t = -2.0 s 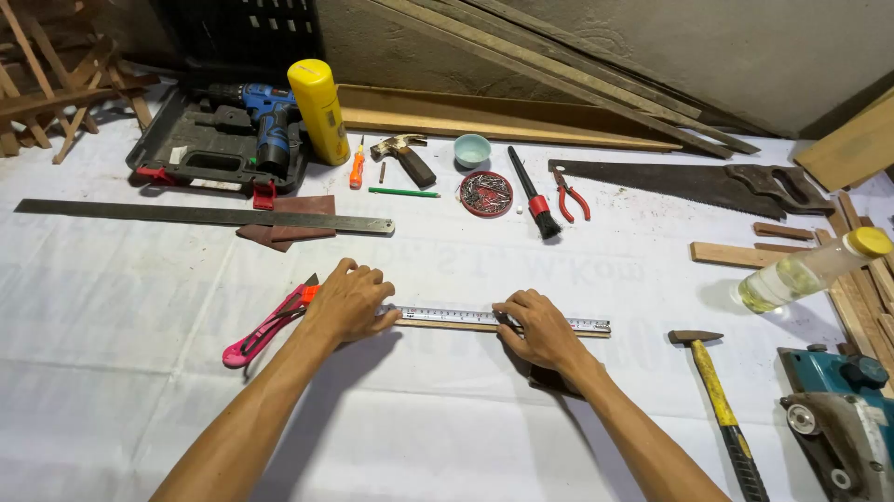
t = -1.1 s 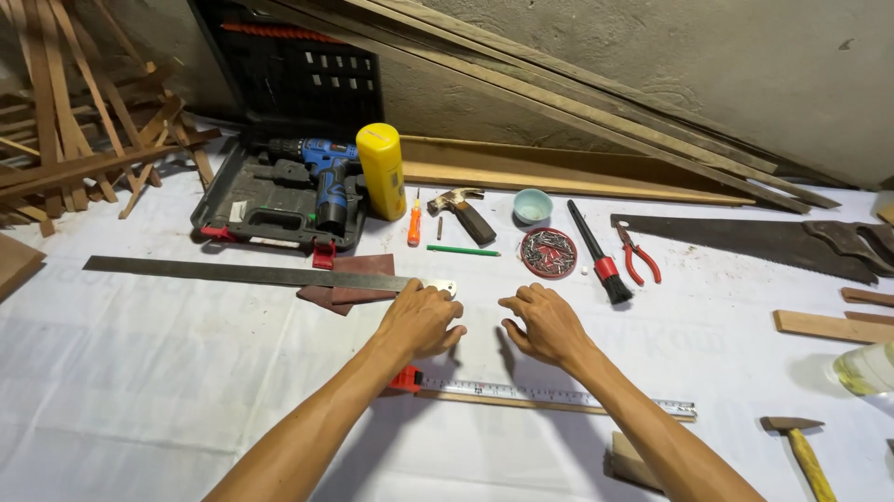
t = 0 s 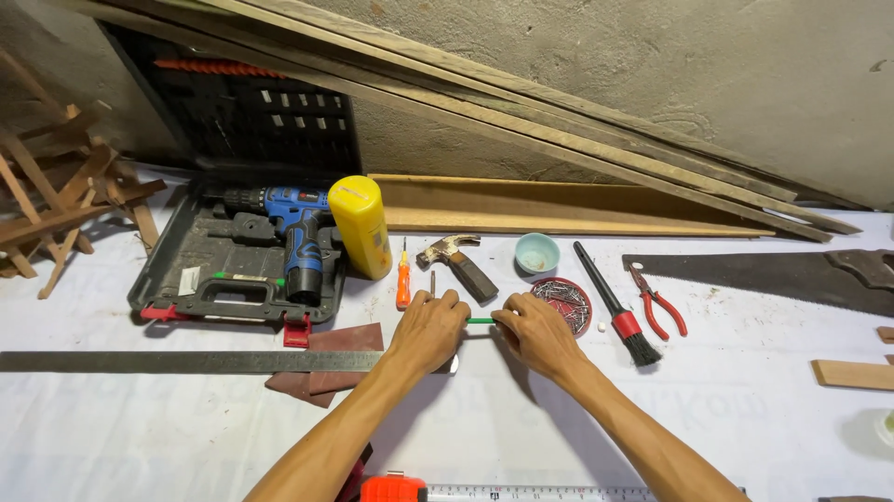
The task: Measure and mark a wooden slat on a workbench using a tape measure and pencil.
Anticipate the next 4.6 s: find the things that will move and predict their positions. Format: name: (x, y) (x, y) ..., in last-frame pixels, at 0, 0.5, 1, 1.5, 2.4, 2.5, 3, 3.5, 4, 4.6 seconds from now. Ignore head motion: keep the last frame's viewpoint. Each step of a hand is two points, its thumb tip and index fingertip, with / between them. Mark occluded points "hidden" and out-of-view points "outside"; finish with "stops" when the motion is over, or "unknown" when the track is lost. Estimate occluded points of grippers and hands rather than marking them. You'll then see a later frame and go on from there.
green pencil: (478, 321) (521, 377) (635, 439) (662, 456) (650, 461) (649, 470) (644, 468) (645, 468) (674, 465) outside
orange tape measure: (393, 489) (393, 489) (393, 489) (393, 489) (393, 489) (393, 489) (393, 489) (393, 489) (409, 490) (414, 494)
left hand: (457, 320)/(460, 321) (512, 382)/(476, 342) (572, 499)/(560, 484) (574, 495)/(554, 490) (571, 494)/(552, 489) (573, 498)/(554, 493) (572, 492)/(552, 487) (571, 487)/(552, 482) (559, 462)/(548, 460) (556, 466)/(542, 467)
right hand: (501, 327)/(497, 318) (563, 387)/(565, 379) (609, 472)/(610, 462) (617, 472)/(611, 469) (609, 474)/(606, 470) (608, 483)/(606, 481) (603, 481)/(603, 479) (605, 485)/(605, 485) (622, 464)/(620, 457) (626, 474)/(617, 461)

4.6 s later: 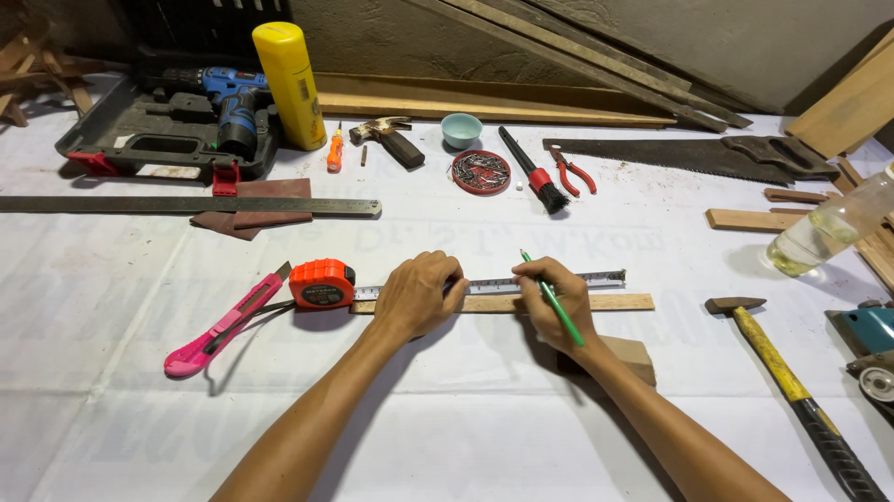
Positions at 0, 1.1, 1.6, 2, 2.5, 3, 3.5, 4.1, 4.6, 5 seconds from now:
green pencil: (553, 298) (508, 307) (452, 300) (478, 304) (488, 319) (493, 322) (477, 263) (475, 270) (482, 259) (589, 252)
orange tape measure: (321, 284) (334, 289) (396, 295) (389, 294) (380, 266) (369, 257) stops
pale wooden slat: (500, 304) (500, 304) (500, 304) (500, 304) (500, 304) (500, 304) (515, 308) (510, 302) (523, 313) (505, 314)
left hand: (464, 286)/(452, 290) (355, 308)/(338, 293) (408, 314)/(393, 287) (400, 315)/(394, 282) (394, 295)/(398, 256) (417, 316)/(413, 305) (421, 316)/(417, 306) (424, 316)/(417, 304) (423, 320)/(421, 294) (445, 327)/(441, 307)
right hand: (522, 279)/(516, 273) (480, 292)/(493, 292) (431, 286)/(431, 278) (456, 300)/(451, 285) (459, 315)/(459, 299) (465, 302)/(459, 278) (447, 291)/(448, 296) (445, 299)/(445, 304) (446, 282)/(446, 286) (544, 274)/(543, 272)

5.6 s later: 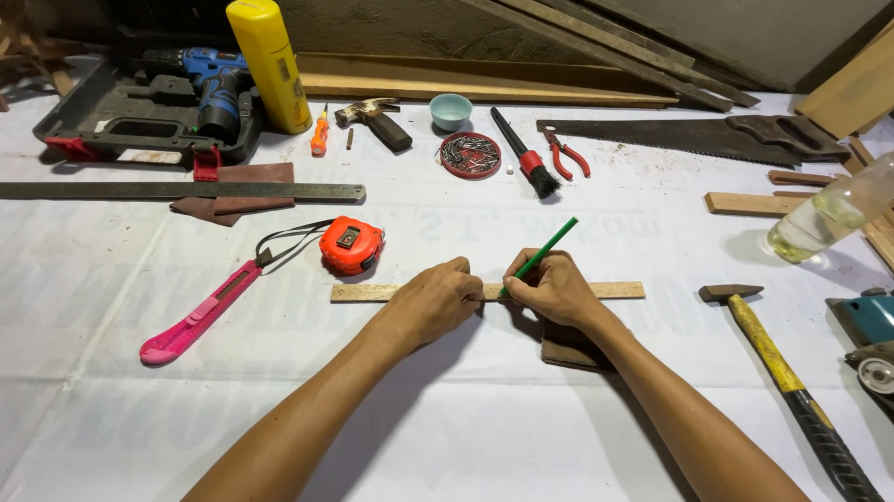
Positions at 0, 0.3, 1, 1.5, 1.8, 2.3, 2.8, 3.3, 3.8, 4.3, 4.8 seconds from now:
green pencil: (539, 255) (546, 240) (631, 256) (621, 257) (621, 252) (623, 252) (565, 321) (479, 345) (467, 332) stops
pale wooden slat: (489, 291) (489, 292) (479, 293) (480, 295) (478, 296) (474, 294) (457, 293) (486, 296) (486, 299) (348, 263) (70, 308)
left hand: (476, 304)/(472, 304) (475, 301)/(471, 303) (547, 296)/(544, 286) (550, 298)/(539, 294) (548, 298)/(539, 297) (550, 298)/(545, 292) (536, 280)/(536, 279) (464, 352)/(464, 341) (444, 305)/(446, 293) (327, 302)/(304, 276) (65, 350)/(35, 354)
right hand: (508, 282)/(510, 287) (509, 260)/(510, 264) (587, 279)/(590, 282) (582, 282)/(588, 288) (580, 268)/(583, 273) (579, 261)/(581, 270) (573, 304)/(572, 288) (505, 348)/(501, 334) (529, 300)/(527, 286) (399, 247)/(389, 226) (142, 274)/(131, 264)

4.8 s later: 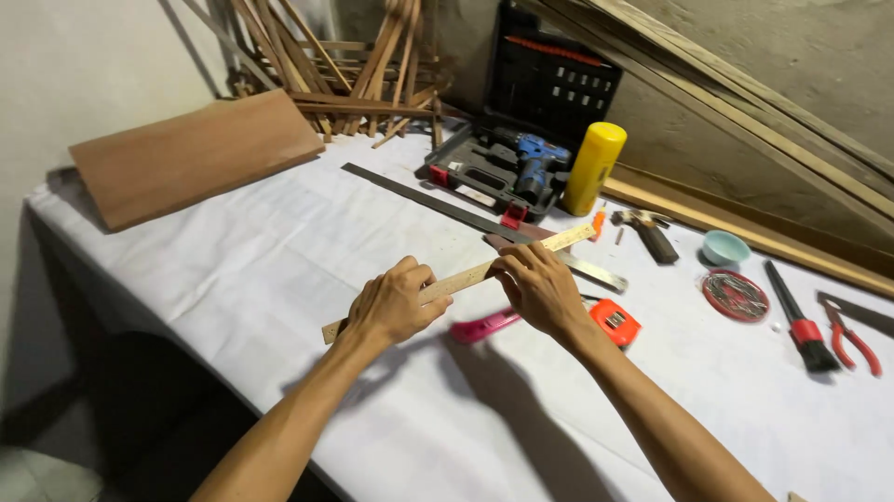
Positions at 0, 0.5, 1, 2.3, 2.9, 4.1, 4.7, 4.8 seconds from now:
pale wooden slat: (464, 280) (367, 244) (353, 237) (351, 228) (357, 222) hidden hidden hidden
left hand: (447, 304)/(426, 296) (347, 271)/(340, 265) (342, 263)/(335, 260) (361, 262)/(352, 262) (500, 247)/(502, 232) outside outside outside
right hand: (499, 277)/(497, 268) (425, 264)/(395, 242) (397, 275)/(370, 237) (405, 268)/(398, 247) (561, 272)/(565, 245) outside outside outside

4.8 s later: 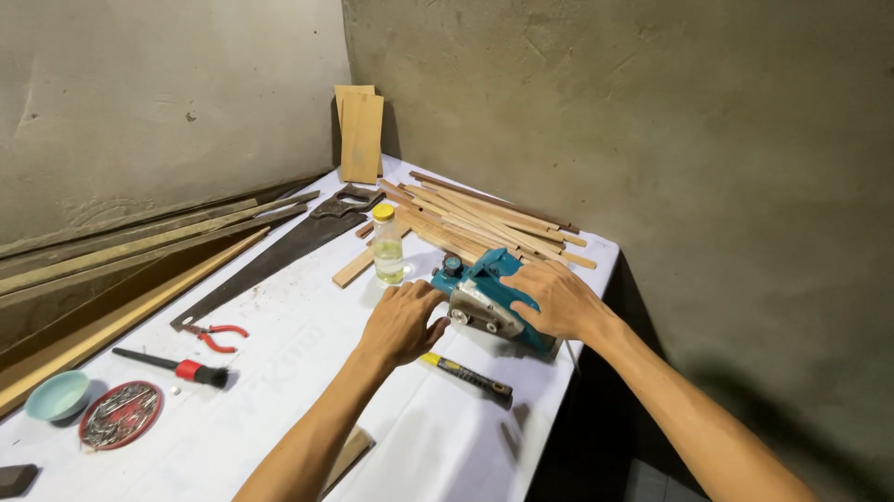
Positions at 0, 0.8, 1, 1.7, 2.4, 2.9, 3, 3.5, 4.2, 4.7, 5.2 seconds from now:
light brown wooden slat: hidden hidden hidden hidden (482, 228) (500, 195) (497, 196) (423, 227) (231, 396) (187, 489) outside
left hand: (445, 321)/(444, 300) (474, 236)/(471, 222) (482, 223)/(476, 211) (470, 227)/(468, 227) (468, 223)/(468, 219) (493, 189)/(478, 190) (489, 191)/(475, 193) (419, 234)/(391, 236) (236, 417)/(184, 446) outside outside
right hand: (516, 308)/(506, 283) (527, 227)/(518, 210) (521, 224)/(512, 210) (494, 242)/(492, 228) (497, 238)/(492, 231) (516, 197)/(510, 191) (517, 199)/(507, 191) (442, 235)/(433, 214) (261, 382)/(238, 375) (223, 467)/(215, 466) (207, 494)/(178, 481)

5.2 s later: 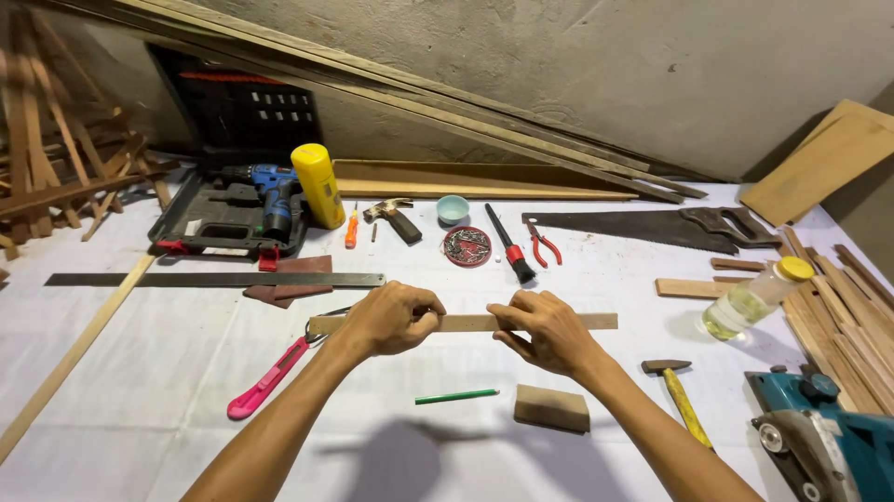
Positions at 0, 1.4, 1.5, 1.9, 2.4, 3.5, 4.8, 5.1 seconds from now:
light brown wooden slat: (465, 323) (462, 367) (458, 365) (420, 380) (420, 383) (437, 385) stops
folded brown sandpaper: (552, 409) (552, 409) (552, 409) (552, 409) (552, 409) (547, 399) (446, 340) (439, 340)
left hand: (430, 318)/(438, 319) (442, 380)/(436, 368) (439, 382)/(433, 368) (414, 404)/(419, 359) (411, 396)/(412, 376) (493, 376)/(494, 358) (429, 319)/(434, 324) (423, 327)/(431, 334)
right hand: (496, 335)/(490, 312) (487, 374)/(488, 350) (480, 376)/(485, 352) (439, 386)/(442, 354) (432, 398)/(433, 354) (551, 421)/(546, 363) (478, 352)/(490, 281) (476, 349)/(490, 282)

